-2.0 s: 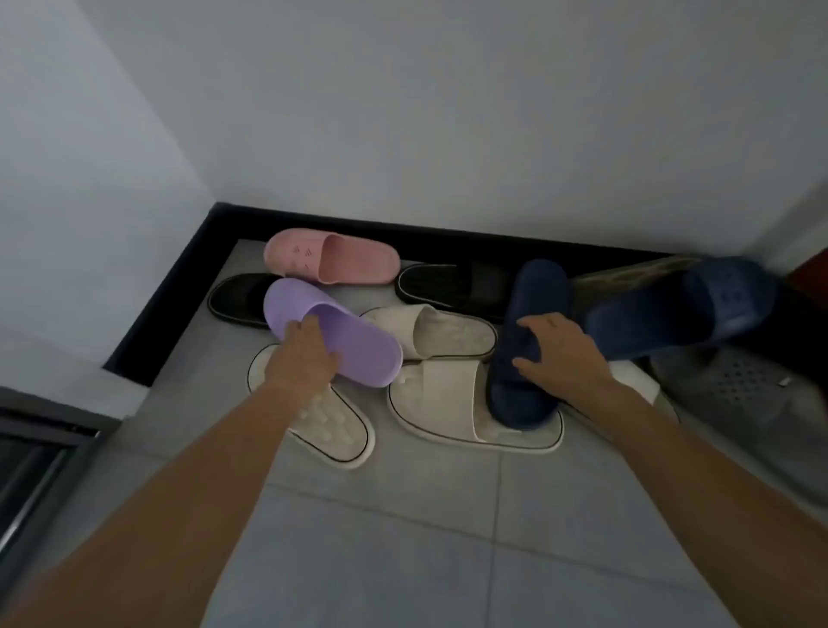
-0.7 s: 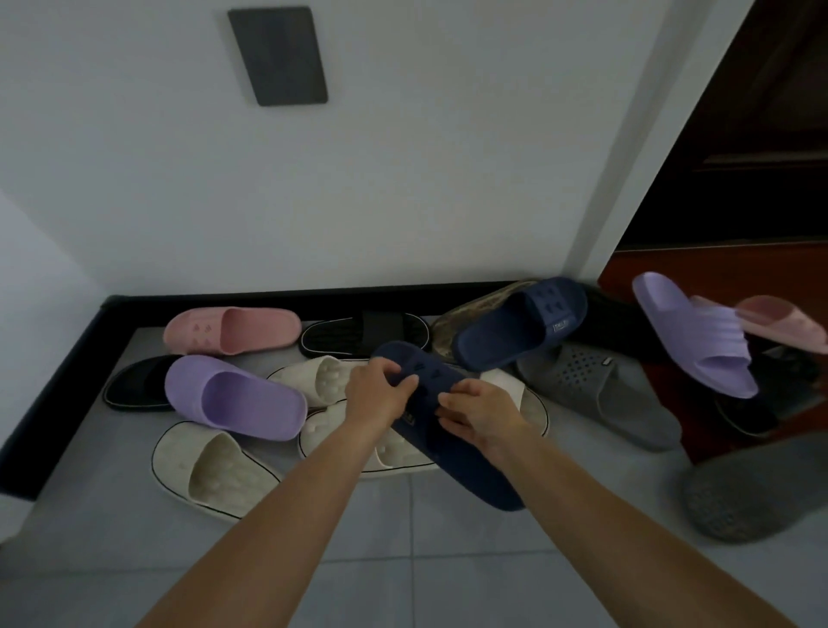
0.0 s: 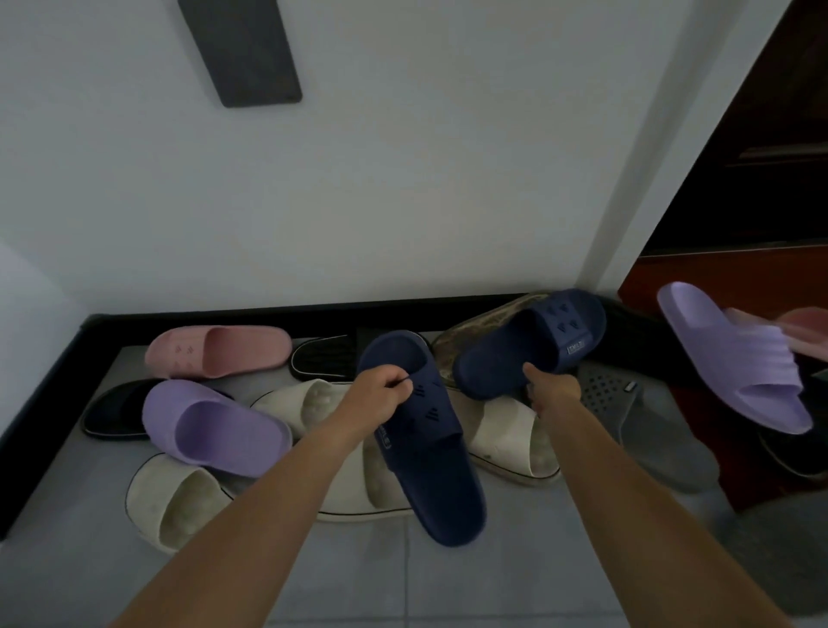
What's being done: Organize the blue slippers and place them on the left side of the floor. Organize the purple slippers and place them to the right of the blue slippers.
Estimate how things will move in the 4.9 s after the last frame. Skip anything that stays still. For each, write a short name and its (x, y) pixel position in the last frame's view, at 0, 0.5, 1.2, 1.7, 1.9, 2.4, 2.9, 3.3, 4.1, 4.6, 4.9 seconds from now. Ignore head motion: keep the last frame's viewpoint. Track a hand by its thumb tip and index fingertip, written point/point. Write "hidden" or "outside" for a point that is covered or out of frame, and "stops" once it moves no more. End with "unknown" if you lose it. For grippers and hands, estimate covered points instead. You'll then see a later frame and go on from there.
navy blue slipper: (423, 438) (397, 466) outside outside outside outside outside stops
navy blue slipper: (530, 344) (501, 373) outside outside outside outside outside stops
purple slipper: (217, 430) (217, 430) (217, 430) (217, 430) (217, 430) (217, 430) (217, 430) (217, 430) (280, 418) (572, 519) (631, 484)
left hand: (409, 381)/(406, 395) (392, 405)/(391, 417) outside/(366, 594) outside/(359, 617) outside/(193, 604) outside/(84, 626) outside/(215, 572) (256, 500)/(245, 466) (228, 413)/(223, 384) (545, 497)/(544, 425) (607, 431)/(602, 370)
right hand: (520, 365)/(530, 381) (524, 395)/(522, 405) outside outside/(404, 604) outside/(302, 599) outside/(312, 584) (330, 593)/(343, 524) (354, 490)/(360, 472) (391, 483)/(395, 465) (627, 520)/(610, 505) (708, 486)/(694, 456)

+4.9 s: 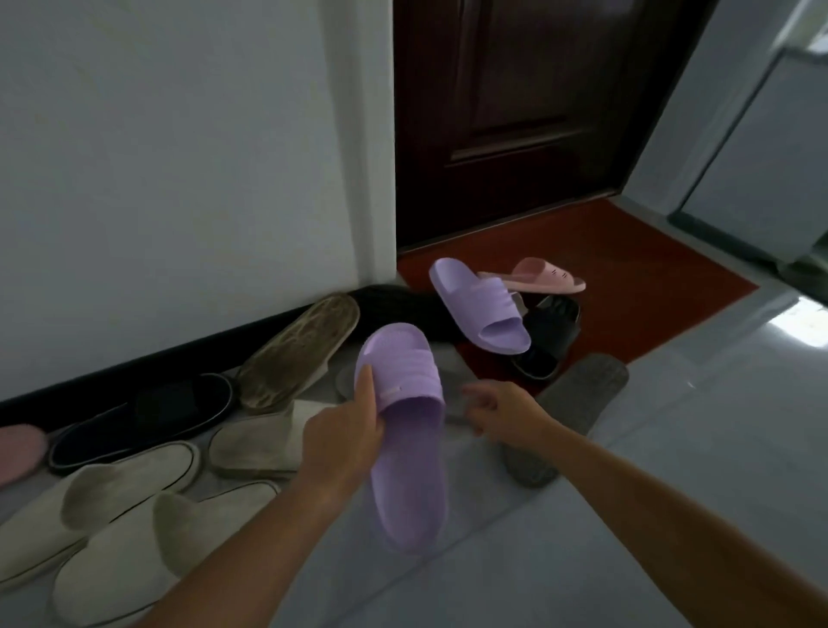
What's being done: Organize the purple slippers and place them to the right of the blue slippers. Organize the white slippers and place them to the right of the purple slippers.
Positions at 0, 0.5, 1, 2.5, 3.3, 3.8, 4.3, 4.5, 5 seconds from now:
purple slipper: (404, 434) (378, 447) (245, 600) outside outside outside stops
purple slipper: (480, 306) (475, 310) (348, 377) outside outside outside stops
white slipper with black trim: (162, 550) (162, 550) (162, 550) (162, 550) (162, 550) (162, 550) (178, 559) (227, 601) outside
left hand: (379, 397)/(360, 347) (344, 432)/(314, 385) (181, 582)/(153, 514) outside outside (173, 615)/(134, 598) (182, 566)/(122, 567) (213, 602)/(163, 563) outside/(108, 593)
right hand: (469, 412)/(459, 392) (486, 321)/(482, 321) (385, 337)/(384, 362) outside outside (275, 532)/(283, 482) (259, 526)/(257, 503) (239, 534)/(235, 515) (88, 536)/(61, 539)

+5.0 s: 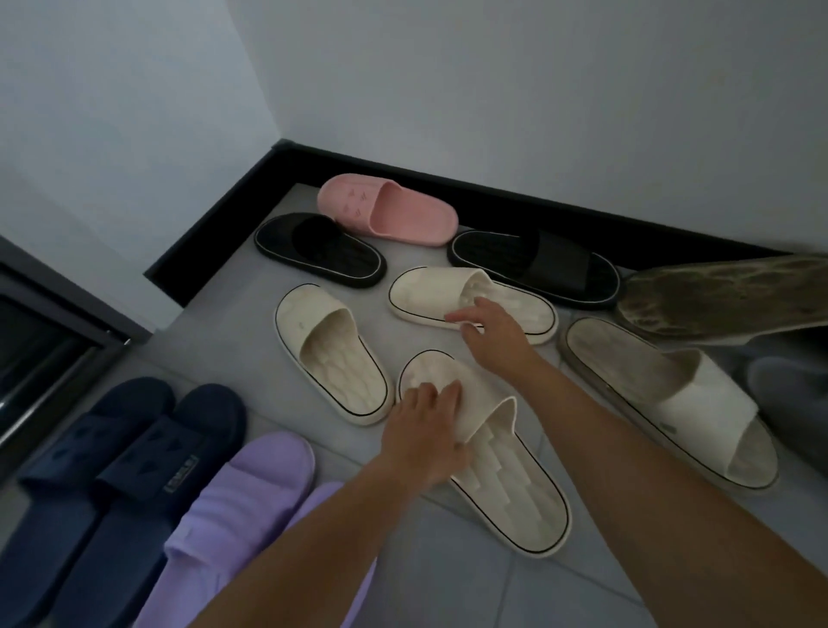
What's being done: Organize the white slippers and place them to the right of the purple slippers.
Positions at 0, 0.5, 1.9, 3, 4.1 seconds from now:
white slipper with black trim: (484, 451) (486, 449) outside outside outside
white slipper with black trim: (472, 304) (469, 317) outside outside (538, 519)
left hand: (463, 443)/(452, 378) (470, 436)/(455, 370) outside/(446, 581) outside/(464, 568) (372, 371)/(350, 357)
right hand: (466, 327)/(447, 313) (459, 317)/(442, 309) outside outside/(504, 608) (519, 470)/(512, 392)

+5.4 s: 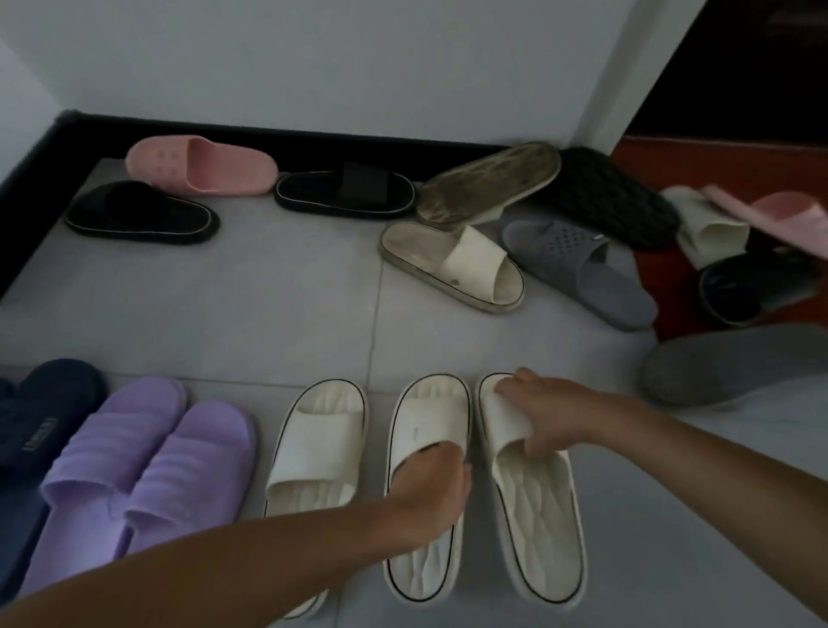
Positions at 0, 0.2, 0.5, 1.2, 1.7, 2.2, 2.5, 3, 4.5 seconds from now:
white slipper with black trim: (310, 486) (310, 486) (310, 486) (310, 486) (311, 493) (308, 440) (274, 390) (404, 399) (563, 398)
white slipper with black trim: (532, 488) (500, 508) (496, 506) (496, 518) (495, 524) (487, 527) (375, 547) (366, 535) (366, 535)
white slipper with black trim: (427, 488) (419, 509) (416, 506) (414, 500) (412, 506) (401, 508) (281, 538) (296, 509) (296, 509)
white slipper with black trim: (705, 228) (705, 228) (705, 228) (705, 228) (705, 228) (705, 228) (705, 228) (705, 228) (725, 220)
left hand: (466, 460)/(452, 476) (453, 508)/(441, 518) (459, 502)/(440, 511) (452, 498)/(435, 497) (380, 496)/(377, 422) (294, 428)/(306, 353) (259, 376)/(267, 296) (391, 370)/(411, 293) (569, 383)/(561, 315)
right hand: (526, 449)/(506, 399) (503, 480)/(490, 427) (496, 481)/(483, 424) (523, 505)/(522, 427) (449, 456)/(468, 388) (431, 495)/(420, 421) (320, 513)/(324, 437) (458, 453)/(476, 397) (681, 224)/(681, 227)

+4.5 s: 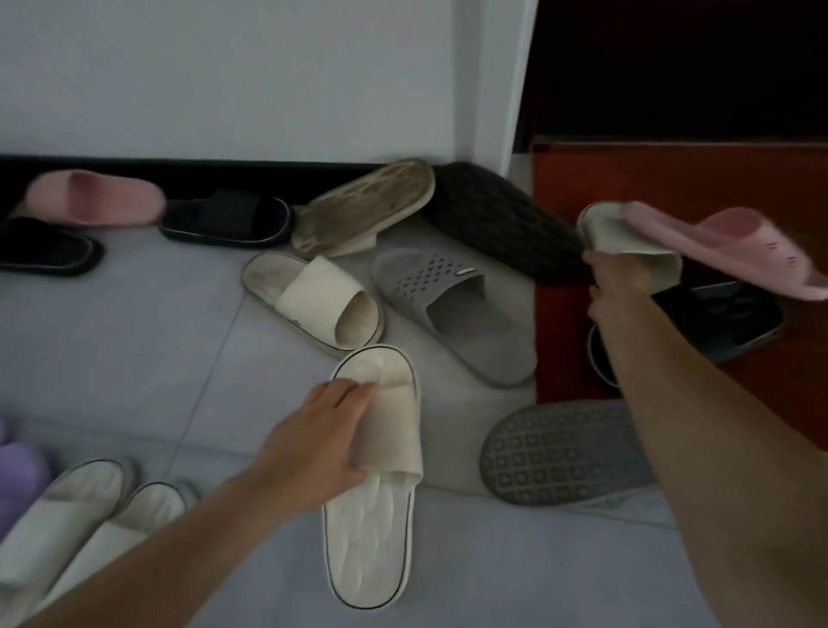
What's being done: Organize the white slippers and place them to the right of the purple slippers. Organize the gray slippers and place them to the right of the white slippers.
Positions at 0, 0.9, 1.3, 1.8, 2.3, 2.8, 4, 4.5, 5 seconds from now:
white slipper with black trim: (371, 475) (356, 421) outside outside outside outside stops
white slipper with black trim: (629, 250) (541, 167) (422, 625) outside outside outside stops
gray perforated slipper: (589, 452) (589, 452) (589, 452) (589, 452) (589, 452) (623, 451) (526, 412) (350, 421) (423, 465)
gray perforated slipper: (454, 315) (454, 315) (454, 315) (454, 315) (454, 315) (454, 315) (454, 315) (442, 304) (474, 352)
left hand: (370, 460)/(378, 373) (354, 414)/(358, 309) (272, 614)/(287, 498) outside/(242, 536) outside/(333, 548) (343, 585)/(358, 449) (491, 465)/(437, 336) (300, 427)/(303, 414) (372, 469)/(373, 451)
right hand: (581, 253)/(591, 256) (536, 146)/(553, 163) (388, 566)/(385, 588) outside outside (622, 468)/(584, 383) (536, 442)/(545, 410) (447, 371)/(462, 325) (455, 425)/(507, 378)

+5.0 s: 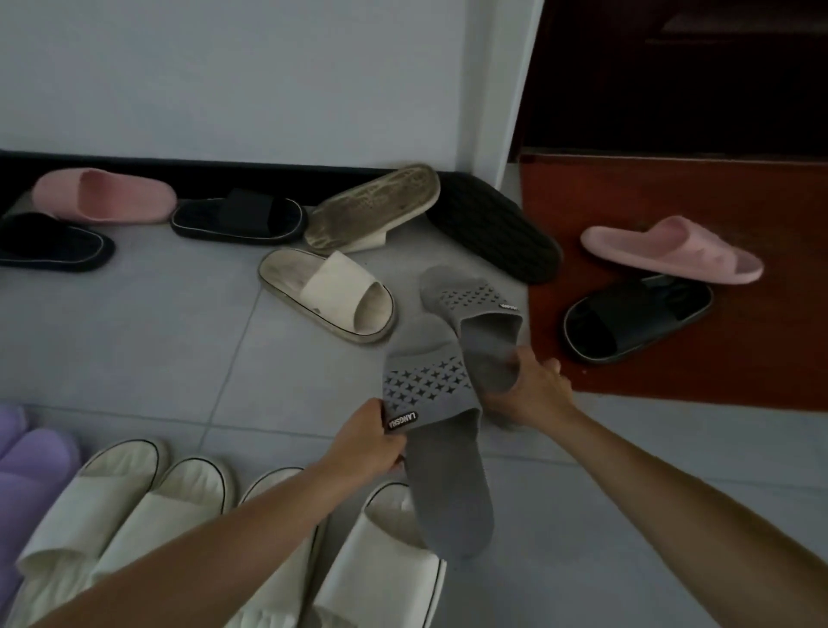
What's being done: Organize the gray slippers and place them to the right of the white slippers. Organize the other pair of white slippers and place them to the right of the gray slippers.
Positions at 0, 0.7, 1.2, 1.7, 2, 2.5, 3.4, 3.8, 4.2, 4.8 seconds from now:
gray perforated slipper: (437, 435) (487, 623) (464, 585) (466, 583) (475, 563) (475, 563) (475, 563) (475, 563) hidden hidden
gray perforated slipper: (476, 337) (613, 589) (617, 578) (565, 586) (570, 577) (570, 577) (570, 577) hidden hidden hidden
dirty white slipper: (327, 295) (327, 295) (327, 295) (327, 295) (327, 295) (327, 295) (441, 354) (445, 369) stops
dirty white slipper: (373, 208) (373, 208) (373, 208) (373, 208) (373, 208) (373, 208) (373, 208) (373, 208) (372, 208) (377, 233)
left hand: (397, 435)/(397, 420) (453, 613)/(456, 577) (429, 586)/(427, 552) (425, 609)/(416, 598) (452, 500)/(433, 489) (432, 431)/(416, 408) (378, 284)/(367, 271) (389, 275)/(372, 248) (408, 234)/(375, 174) (397, 274)/(406, 208)
right hand: (469, 395)/(509, 356) outside (661, 603)/(720, 606) outside/(627, 565) (613, 511)/(620, 509) (480, 514)/(502, 494) (443, 377)/(460, 342) (425, 351)/(428, 291) (424, 352)/(422, 302) (426, 348)/(427, 301)

